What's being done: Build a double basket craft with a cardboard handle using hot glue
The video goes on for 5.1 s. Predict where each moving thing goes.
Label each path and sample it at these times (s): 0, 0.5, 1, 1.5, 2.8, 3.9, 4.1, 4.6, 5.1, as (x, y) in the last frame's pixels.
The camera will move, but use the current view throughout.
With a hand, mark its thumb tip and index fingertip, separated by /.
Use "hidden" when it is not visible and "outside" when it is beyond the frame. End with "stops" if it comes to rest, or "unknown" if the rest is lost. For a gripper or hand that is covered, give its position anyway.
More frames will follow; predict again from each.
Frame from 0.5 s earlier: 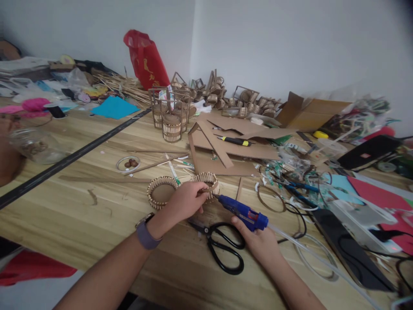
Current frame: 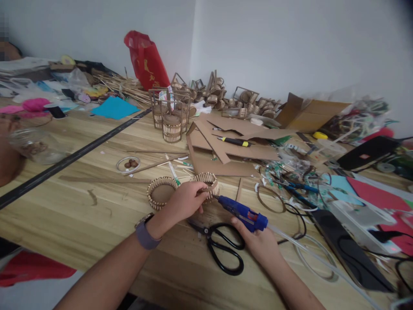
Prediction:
right hand: (234, 216)/(232, 217) (231, 215)/(237, 226) (231, 216)/(233, 225) (230, 216)/(232, 223) (230, 217)/(231, 222) stops

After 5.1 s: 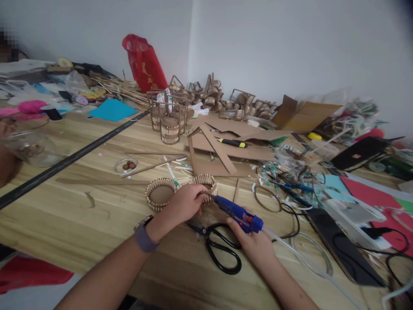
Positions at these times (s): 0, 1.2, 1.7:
blue hot glue gun: (239, 214) (254, 206) (259, 182)
right hand: (228, 215)/(229, 219) (240, 204)/(243, 211) (261, 190)/(261, 188)

